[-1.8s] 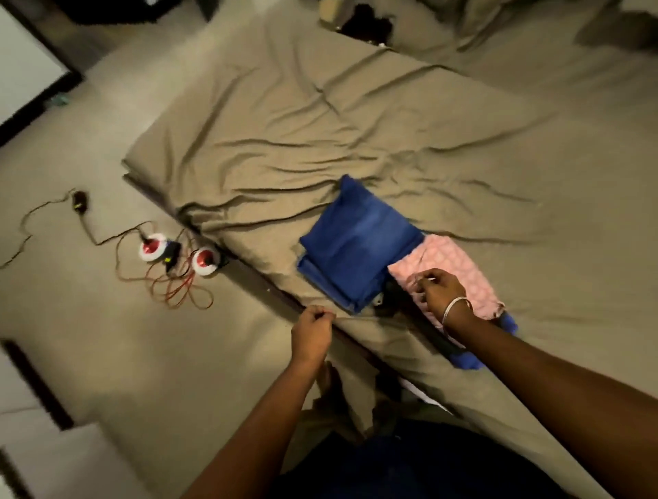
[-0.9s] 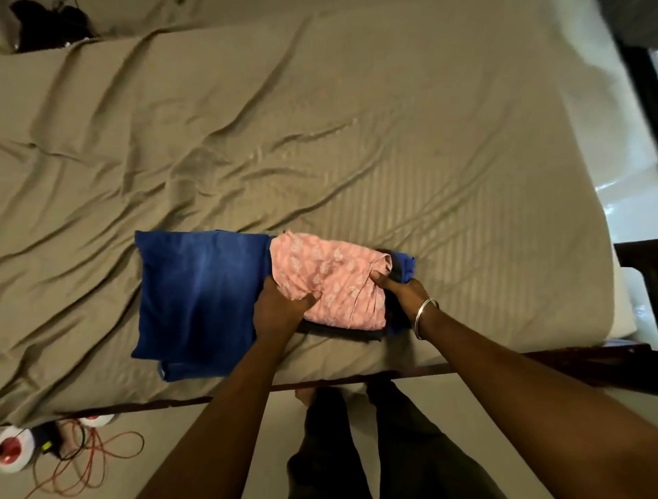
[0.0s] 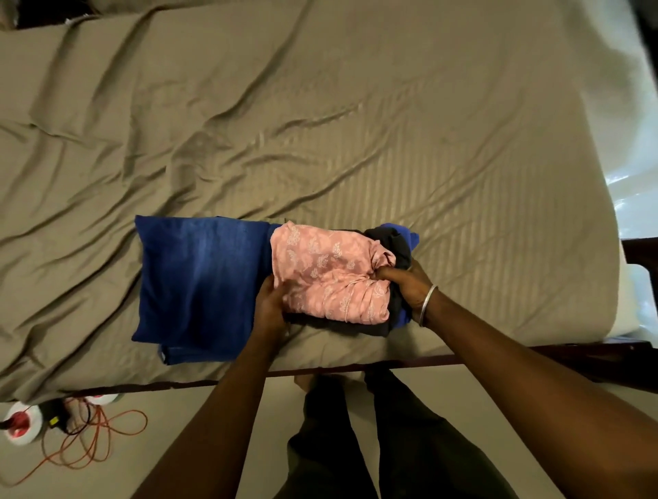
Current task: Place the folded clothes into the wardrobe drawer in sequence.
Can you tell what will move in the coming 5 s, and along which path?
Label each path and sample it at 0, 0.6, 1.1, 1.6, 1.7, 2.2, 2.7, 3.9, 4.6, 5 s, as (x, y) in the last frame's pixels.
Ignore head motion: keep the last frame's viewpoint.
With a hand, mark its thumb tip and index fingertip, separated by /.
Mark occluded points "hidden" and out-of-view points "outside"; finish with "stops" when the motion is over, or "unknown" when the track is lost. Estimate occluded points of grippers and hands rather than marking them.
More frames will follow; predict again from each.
pink-topped stack of folded clothes: (335, 276) (374, 305) outside outside outside outside outside outside outside outside
left hand: (294, 276)/(291, 270) (287, 314)/(296, 322) outside unknown
right hand: (372, 277)/(368, 255) (489, 309)/(415, 273) outside unknown

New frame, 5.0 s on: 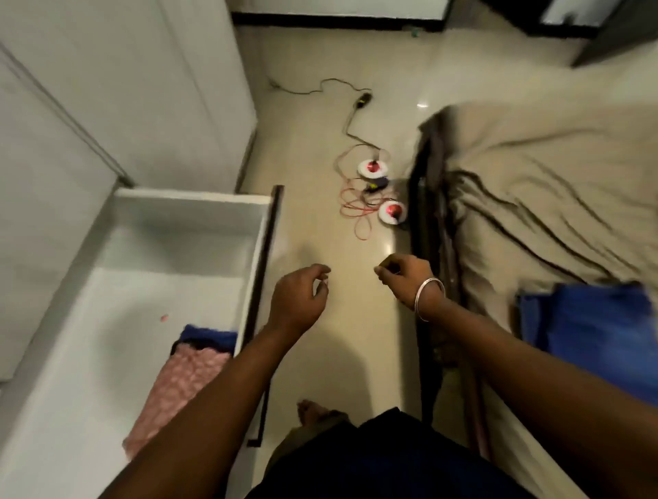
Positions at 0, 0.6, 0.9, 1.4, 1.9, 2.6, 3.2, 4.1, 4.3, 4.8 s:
folded blue jeans stack: (594, 337) (594, 337) (594, 337) (608, 344) (653, 343) (439, 215) (182, 236) (198, 256) (199, 260) (47, 257)
left hand: (325, 283)/(329, 272) (582, 361)/(585, 348) (623, 328)/(607, 307) (606, 321)/(602, 321) (633, 314)/(623, 314) (404, 194)/(386, 192) (152, 257)/(156, 259) (204, 274)/(203, 300) (210, 290)/(211, 300) (204, 342)/(196, 347)
right hand: (377, 268)/(380, 278) (629, 406)/(627, 413) (640, 384)/(627, 412) (634, 369)/(614, 379) outside (467, 198)/(467, 193) (173, 191)/(187, 183) (211, 250)/(216, 234) (208, 252)/(224, 242) (213, 286)/(215, 277)

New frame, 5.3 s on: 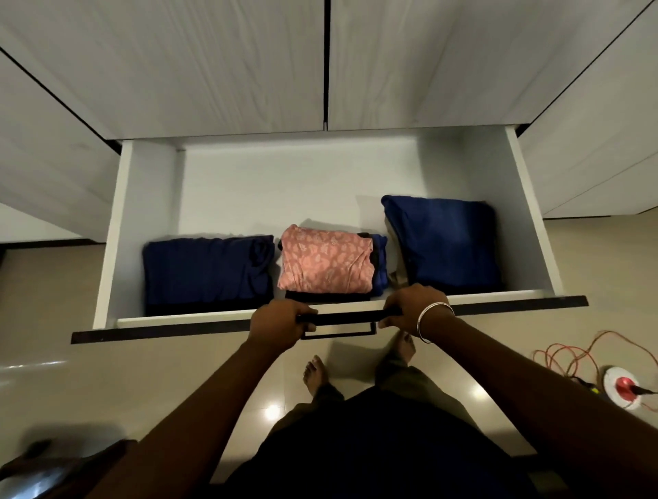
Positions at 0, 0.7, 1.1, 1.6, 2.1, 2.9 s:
white wardrobe drawer: (327, 231) (326, 213) (332, 197) (342, 181) (340, 173) (328, 165)
left hand: (315, 321)/(316, 307) (302, 267)/(312, 258) (305, 223)/(310, 218) (285, 201)/(285, 202) (255, 145)/(288, 161) (238, 113)/(287, 128)
right hand: (378, 322)/(383, 311) (373, 272)/(381, 262) (369, 222)/(376, 218) (380, 189)/(397, 191) (362, 166)/(363, 154) (358, 140)/(362, 121)

